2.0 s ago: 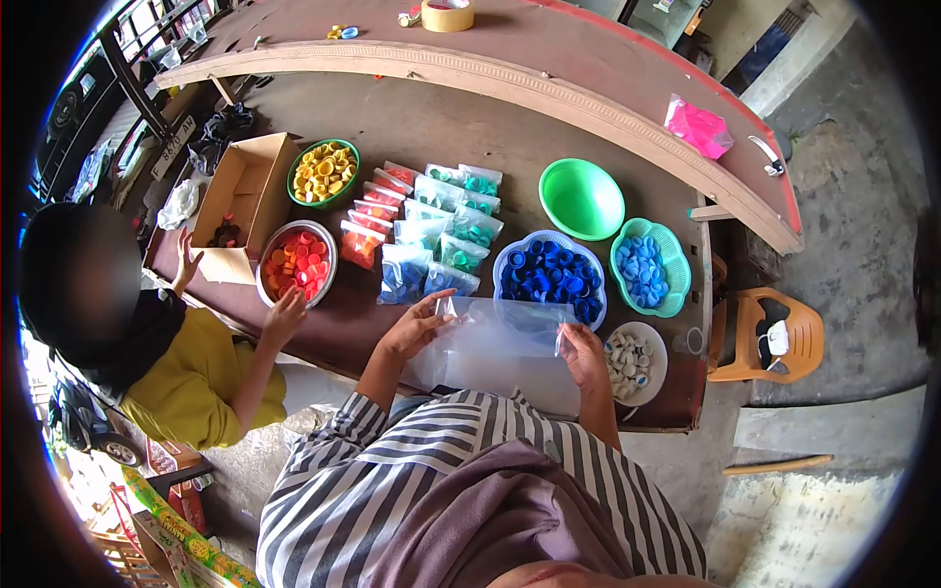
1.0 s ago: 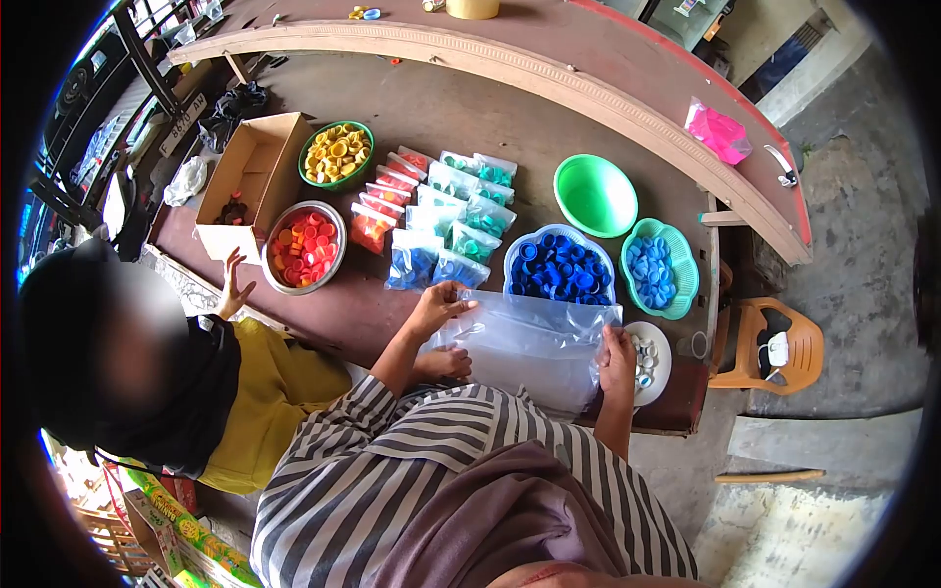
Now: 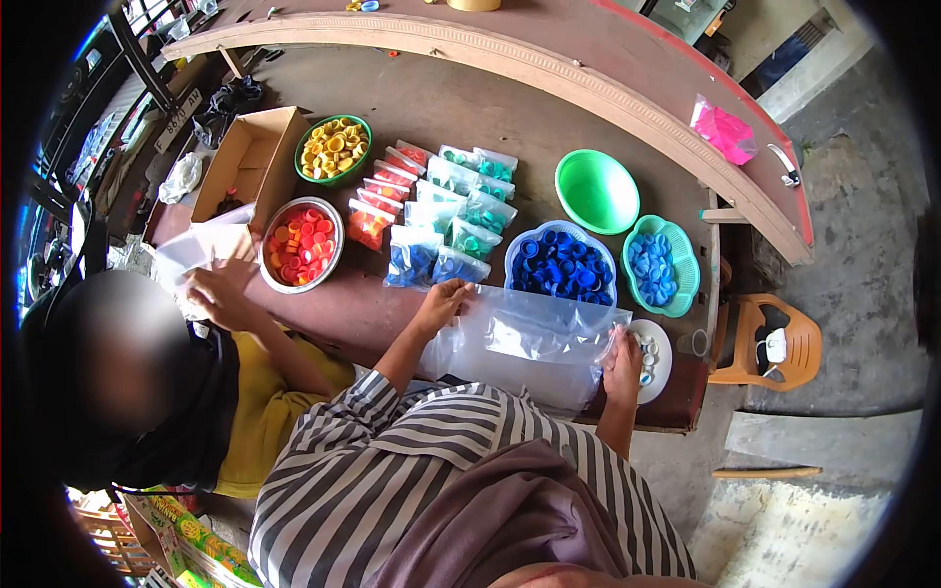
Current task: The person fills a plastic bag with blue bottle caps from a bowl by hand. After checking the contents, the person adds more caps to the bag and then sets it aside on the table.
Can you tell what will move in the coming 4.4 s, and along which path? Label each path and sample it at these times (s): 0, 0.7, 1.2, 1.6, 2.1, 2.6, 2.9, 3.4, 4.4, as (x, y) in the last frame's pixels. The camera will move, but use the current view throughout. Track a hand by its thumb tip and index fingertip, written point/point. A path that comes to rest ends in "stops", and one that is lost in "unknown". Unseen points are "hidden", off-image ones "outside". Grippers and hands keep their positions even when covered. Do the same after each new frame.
clear plastic bag: (541, 326) (527, 359) (533, 355) (535, 362) (536, 365) (545, 361) (537, 350) (534, 331) (505, 312)
left hand: (473, 286)/(473, 294) (564, 359)/(544, 337) (533, 336)/(526, 331) (516, 353)/(536, 347) (520, 350)/(537, 341) (524, 347)/(545, 336) (528, 348)/(549, 334) (526, 361)/(547, 291) (487, 324)/(493, 305)
right hand: (622, 327)/(612, 333) (555, 344)/(550, 345) (541, 359)/(546, 357) (554, 356)/(560, 353) (543, 370)/(554, 357) (553, 368)/(571, 351) (536, 365)/(552, 334) (548, 346)/(546, 316) (516, 297)/(517, 275)

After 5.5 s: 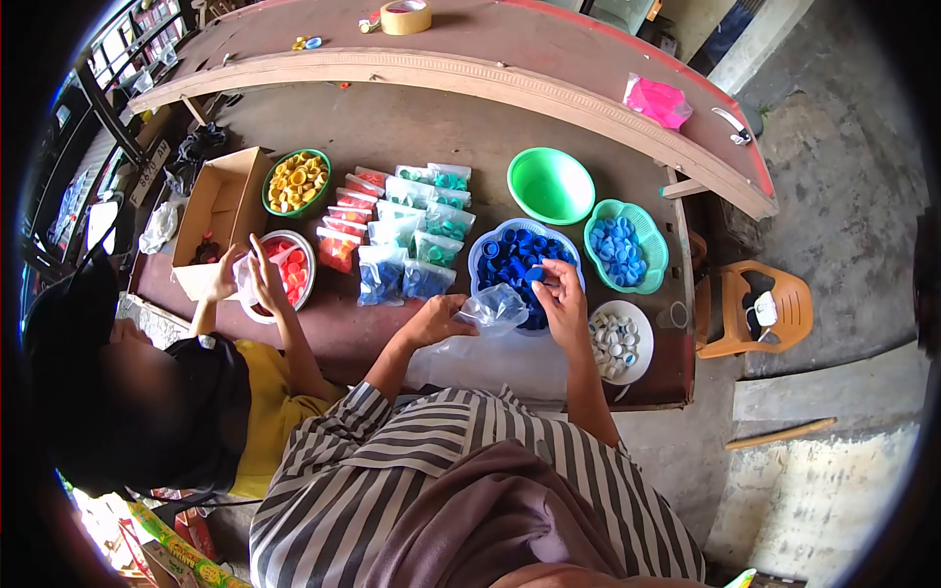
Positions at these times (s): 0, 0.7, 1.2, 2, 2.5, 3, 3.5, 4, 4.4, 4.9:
clear plastic bag: (493, 310) (508, 331) (496, 320) (463, 291) (469, 289) (453, 263) (491, 301) (496, 301) (500, 311) (473, 303)
dark blue bottle cap: (535, 275) (531, 320) hidden hidden hidden hidden hidden hidden hidden hidden
dark blue bottle cap: hidden hidden hidden hidden (517, 285) (520, 301) (540, 282) (519, 303) (530, 301) hidden
left hand: (476, 333)/(478, 317) (489, 355)/(501, 334) (496, 333)/(495, 292) (436, 288)/(445, 274) (453, 286)/(455, 268) (429, 270)/(445, 244) (475, 303)/(491, 284) (480, 304)/(502, 277) (480, 313)/(503, 290) (452, 308)/(470, 284)
right hand: (533, 285)/(544, 264) (533, 342)/(530, 323) (521, 340)/(518, 319) (507, 296)/(511, 283) (511, 292)/(516, 279) (516, 312)/(521, 291) (532, 295)/(544, 271) (519, 317)/(531, 294) (525, 314)/(534, 293) (517, 304)/(523, 295)

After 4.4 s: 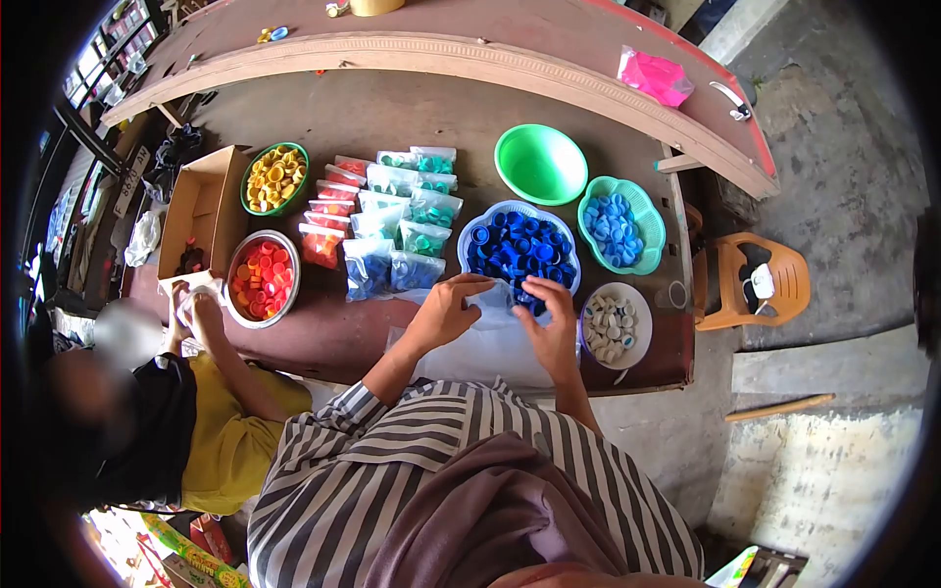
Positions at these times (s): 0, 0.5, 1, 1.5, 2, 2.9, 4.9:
clear plastic bag: (493, 306) (463, 299) (469, 292) (473, 299) (482, 316) (450, 290) (473, 314)
dark blue bottle cap: hidden hidden hidden (516, 278) (505, 306) hidden hidden
left hand: (472, 309)/(494, 284) (442, 305)/(459, 279) (452, 298)/(468, 273) (455, 302)/(473, 277) (466, 318)/(484, 291) (426, 296)/(445, 269) (446, 318)/(468, 290)
right hand: (519, 309)/(527, 287) (510, 292)/(516, 282) (494, 290)/(496, 274) (528, 275)/(514, 268) (504, 318)/(505, 292) (476, 279)/(471, 264) (520, 297)/(530, 277)

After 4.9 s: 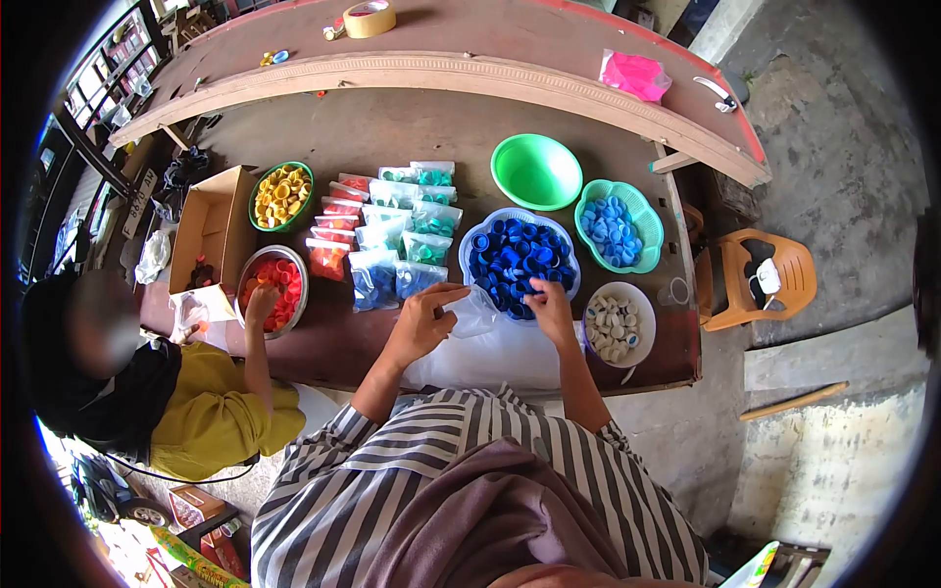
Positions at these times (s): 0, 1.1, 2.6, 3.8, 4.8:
clear plastic bag: (473, 313) (469, 304) (466, 285) (487, 289) (493, 297)
left hand: (447, 318)/(467, 290) (447, 310)/(465, 284) (443, 288)/(461, 253) (465, 278)/(484, 266) (473, 281)/(494, 269)
right hand: (522, 300)/(531, 281) (528, 289)/(523, 291) (567, 303)/(561, 303) (541, 266)/(537, 266) (536, 280)/(530, 272)

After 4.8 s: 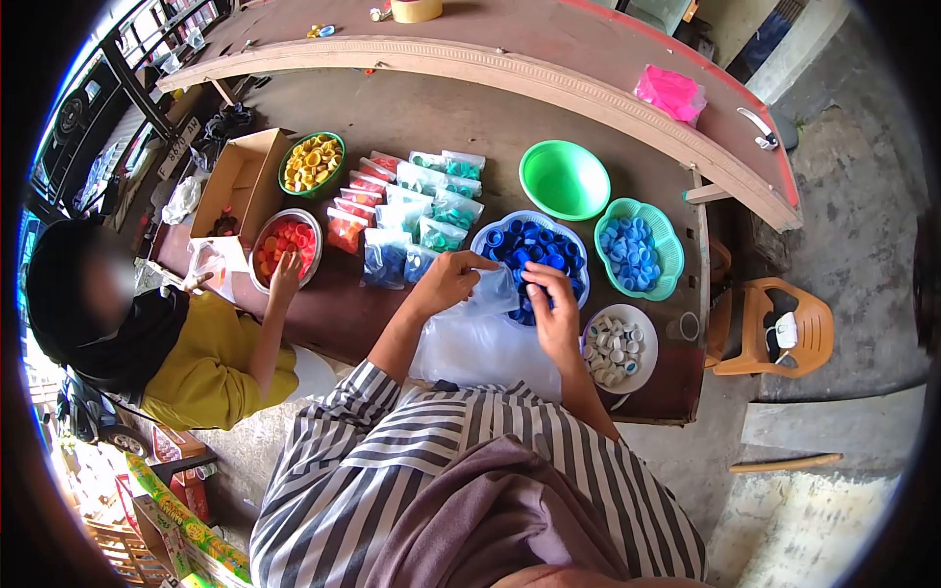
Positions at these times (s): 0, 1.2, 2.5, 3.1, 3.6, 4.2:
clear plastic bag: (490, 294) (460, 264) (446, 271) (442, 275) (441, 271) (469, 262)
dark blue bottle cap: hidden hidden hidden hidden (529, 271) (522, 233)
left hand: (472, 275)/(495, 267) (439, 255)/(460, 240) (424, 268)/(447, 251) (412, 261)/(430, 241) (409, 258)/(428, 239) (445, 257)/(467, 236)
right hand: (533, 285)/(530, 276) (524, 295)/(528, 294) (539, 285)/(541, 277) (516, 280)/(518, 267) (530, 282)/(528, 263) (520, 246)/(526, 222)

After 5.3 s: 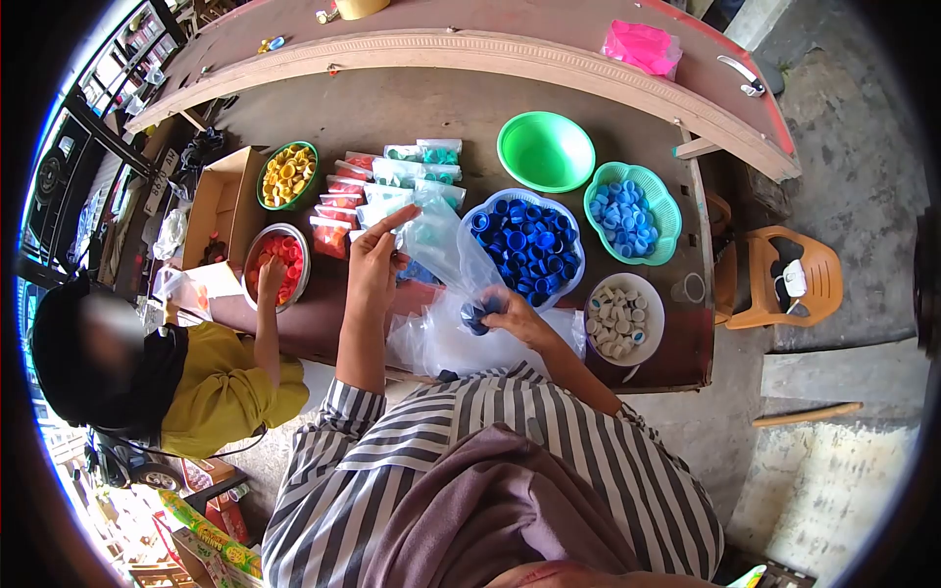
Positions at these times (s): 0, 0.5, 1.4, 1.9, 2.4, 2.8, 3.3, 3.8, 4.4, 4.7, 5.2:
clear plastic bag: (448, 257) (446, 263) (439, 282) (439, 310) (473, 274) (482, 266) (480, 256) (442, 248) (442, 248) (444, 253) (471, 269)
dark blue bottle cap: hidden hidden hidden hidden hidden hidden hidden hidden (524, 258) (529, 258) (494, 257)
left hand: (393, 235)/(408, 208) (385, 241)/(399, 215) (431, 291)/(447, 274) (459, 355)/(475, 346) (454, 282)/(465, 250) (473, 279)/(479, 244) (467, 264)/(470, 233) (434, 240)/(433, 215) (433, 243)/(433, 217) (438, 252)/(438, 225) (463, 281)/(465, 247)
right hand: (480, 320)/(476, 299) (472, 330)/(468, 307) (554, 273)/(558, 255) (552, 269)/(560, 260) (540, 284)/(547, 267) (529, 275)/(544, 256) (533, 246)/(540, 237) (517, 271)/(519, 260) (522, 263)/(520, 250) (524, 267)/(525, 251) (491, 270)/(498, 240)

